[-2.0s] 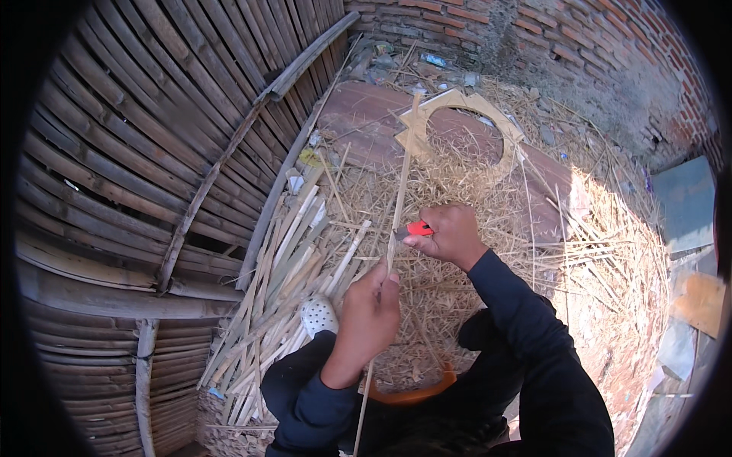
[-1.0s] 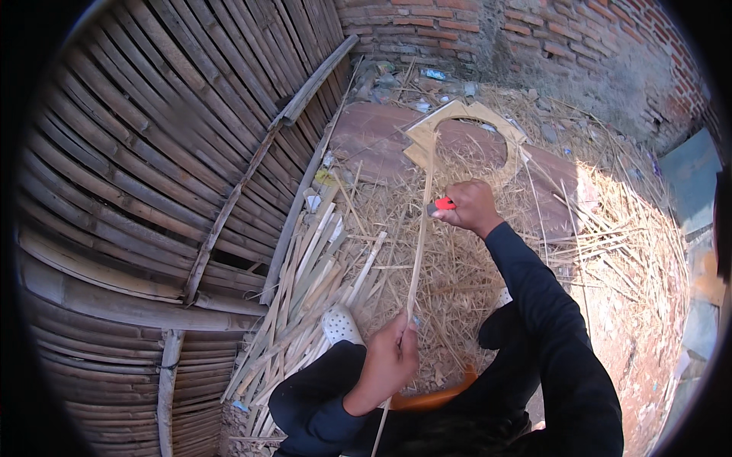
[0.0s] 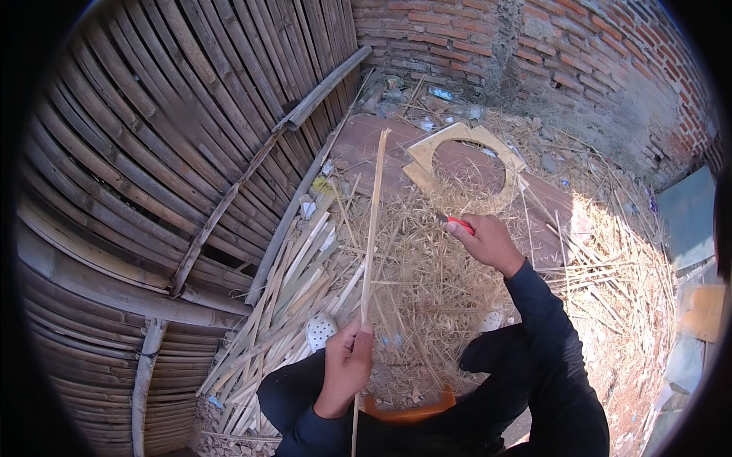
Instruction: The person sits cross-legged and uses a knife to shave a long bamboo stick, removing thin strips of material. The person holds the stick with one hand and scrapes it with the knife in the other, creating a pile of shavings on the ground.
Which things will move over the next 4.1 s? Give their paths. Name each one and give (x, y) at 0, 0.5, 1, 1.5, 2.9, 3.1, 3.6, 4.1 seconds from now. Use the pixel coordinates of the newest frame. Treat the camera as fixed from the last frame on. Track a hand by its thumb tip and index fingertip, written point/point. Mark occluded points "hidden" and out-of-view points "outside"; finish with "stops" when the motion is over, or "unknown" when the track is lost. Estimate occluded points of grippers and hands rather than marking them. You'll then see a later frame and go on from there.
long bamboo stick: (367, 283) (399, 272) (406, 269) (430, 303) (402, 303) (427, 311) (394, 305) (401, 299)
red utility knife: (460, 224) (417, 280) (418, 277) (470, 205) (422, 257) (459, 208) (448, 238) (418, 302)
left hand: (369, 330)/(375, 311) (399, 309)/(401, 290) (403, 309)/(404, 287) (420, 349)/(421, 324) (398, 328)/(413, 321) (420, 344)/(434, 335) (390, 324)/(407, 329) (390, 324)/(405, 332)
right hand: (447, 230)/(466, 237) (402, 298)/(436, 277) (402, 292)/(428, 278) (458, 206)/(478, 208) (407, 269)/(436, 261) (443, 208)/(463, 218) (435, 243)/(454, 249) (403, 318)/(432, 300)

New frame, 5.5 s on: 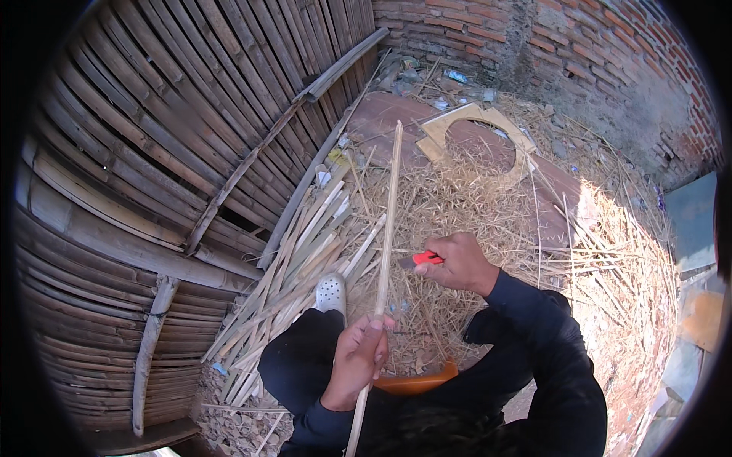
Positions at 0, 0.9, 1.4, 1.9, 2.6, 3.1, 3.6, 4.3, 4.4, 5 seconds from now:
long bamboo stick: (383, 286) (409, 285) (395, 287) (411, 286) (451, 300) (407, 287) (428, 305) (422, 269) (430, 256) (412, 219)
red utility knife: (427, 258) (434, 236) (426, 239) (446, 190) (520, 163) (421, 300) (455, 196) (443, 244) (450, 234) (427, 239)
left hand: (379, 320)/(395, 326) (400, 335)/(410, 340) (394, 331)/(404, 328) (407, 341)/(414, 340) (433, 362)/(442, 358) (405, 331)/(413, 317) (418, 349)/(426, 339) (425, 304)/(425, 296) (431, 286)/(429, 276) (398, 263)/(400, 252)
right hand: (417, 266)/(435, 254) (423, 242)/(445, 242) (410, 254)/(438, 241) (431, 198)/(456, 195) (506, 147)/(519, 168) (410, 320)/(437, 294) (430, 209)/(453, 216) (427, 256)/(450, 248) (432, 244)/(455, 239) (409, 248)/(434, 243)

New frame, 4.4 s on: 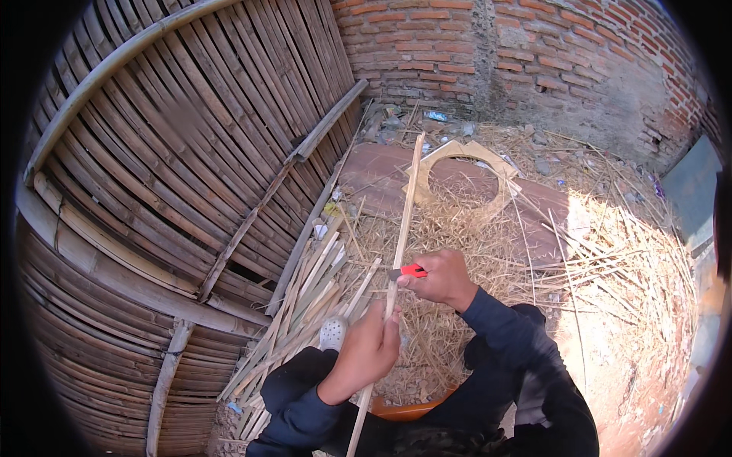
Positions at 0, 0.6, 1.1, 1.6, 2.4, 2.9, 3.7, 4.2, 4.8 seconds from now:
long bamboo stick: (392, 292) (386, 262) (359, 280) (357, 294) (427, 295) (367, 283) (376, 302) (390, 321) (361, 314)
red utility knife: (413, 272) (404, 279) (374, 299) (384, 252) (497, 186) (386, 290) (406, 246) (437, 210) (384, 296)
left hand: (394, 318)/(394, 310) (374, 302)/(377, 293) (355, 315)/(366, 310) (350, 326)/(365, 322) (401, 362)/(415, 355) (354, 309)/(373, 312) (371, 326)/(384, 334) (385, 359)/(395, 366) (354, 331)/(371, 335)
right hand: (395, 282)/(421, 276) (387, 289)/(411, 282) (362, 312)/(387, 295) (368, 262)/(394, 254) (488, 178)/(499, 204) (374, 298)/(398, 288) (390, 255)/(417, 249) (430, 206)/(451, 215) (372, 305)/(399, 294)

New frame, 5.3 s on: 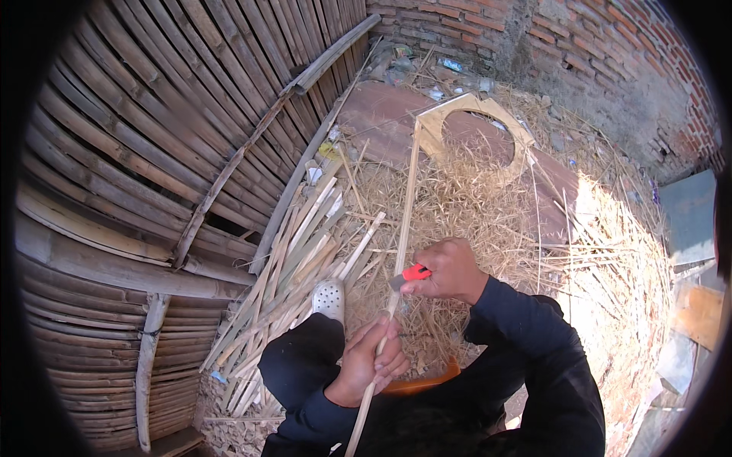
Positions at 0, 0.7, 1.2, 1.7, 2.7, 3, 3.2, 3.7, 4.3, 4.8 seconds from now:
long bamboo stick: (399, 270) (401, 272) (473, 299) (390, 277) (392, 273) (388, 275) (388, 274) (394, 282) (440, 298) (378, 288)
red utility knife: (415, 273) (416, 279) (532, 153) (409, 292) (406, 284) (401, 294) (406, 278) (421, 230) (509, 154) (400, 302)
left hand: (383, 315)/(392, 333) (384, 320)/(391, 338) (427, 354)/(430, 371) (378, 319)/(397, 321) (381, 325)/(392, 329) (370, 319)/(384, 329) (375, 317)/(388, 327) (386, 326)/(395, 337) (418, 364)/(428, 367) (376, 334)/(389, 332)
right hand: (399, 285)/(427, 266) (403, 287)/(432, 271) (524, 144)/(525, 175) (397, 305)/(428, 284) (392, 293)/(422, 281) (387, 311)/(414, 290) (391, 300)/(421, 280) (405, 242)/(436, 234) (496, 150)/(502, 179) (389, 321)/(419, 293)

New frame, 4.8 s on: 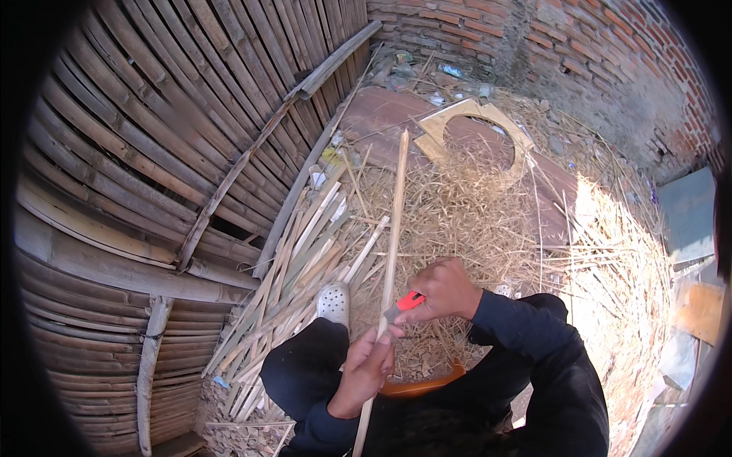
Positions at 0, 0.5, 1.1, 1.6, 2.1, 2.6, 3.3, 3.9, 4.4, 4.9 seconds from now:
long bamboo stick: (389, 288) (385, 292) (387, 287) (412, 300) (396, 291) (430, 298) (398, 284) (408, 297) (393, 295) (421, 305)
red utility knife: (409, 302) (406, 292) (409, 291) (439, 214) (421, 261) (465, 185) (420, 294) (430, 246) (413, 298) (461, 203)
left hand: (388, 333)/(401, 331) (385, 323)/(397, 325) (380, 327)/(396, 328) (406, 338)/(415, 343) (395, 332)/(404, 336) (424, 355)/(428, 358) (392, 329)/(408, 319) (409, 339)/(419, 331) (395, 336)/(407, 329) (420, 356)/(428, 347)
right hand: (399, 321)/(428, 293) (396, 310)/(424, 281) (397, 312)/(426, 288) (418, 231)/(444, 228) (407, 277)/(435, 264) (453, 184)/(472, 193) (410, 309)/(439, 288) (412, 264)/(438, 252) (400, 318)/(432, 290) (441, 207)/(467, 211)

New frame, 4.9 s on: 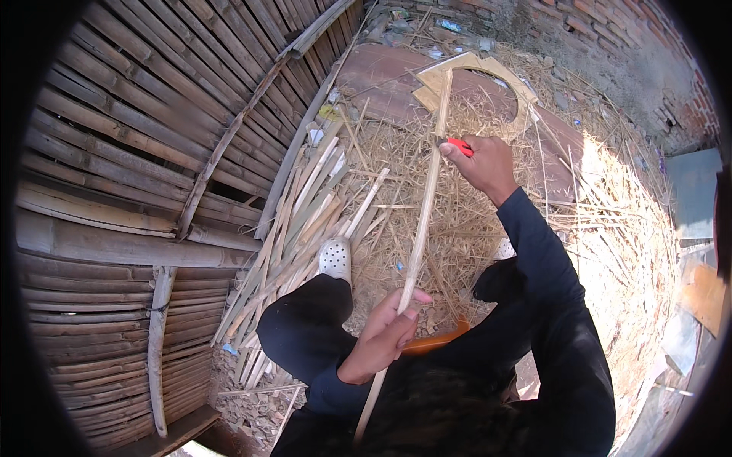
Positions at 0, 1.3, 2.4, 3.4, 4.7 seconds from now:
long bamboo stick: (417, 251) (443, 230) (413, 226) (442, 214) (403, 200)
red utility knife: (459, 146) (481, 116) (436, 196) (473, 147) (422, 199)
left hand: (417, 308)/(427, 298) (426, 314)/(443, 308) (421, 333)/(420, 312) (411, 343)/(416, 335) (409, 244)/(409, 220)
right hand: (437, 150)/(466, 156) (467, 106)/(458, 130) (420, 214)/(445, 199) (488, 113)/(464, 150) (405, 221)/(442, 197)

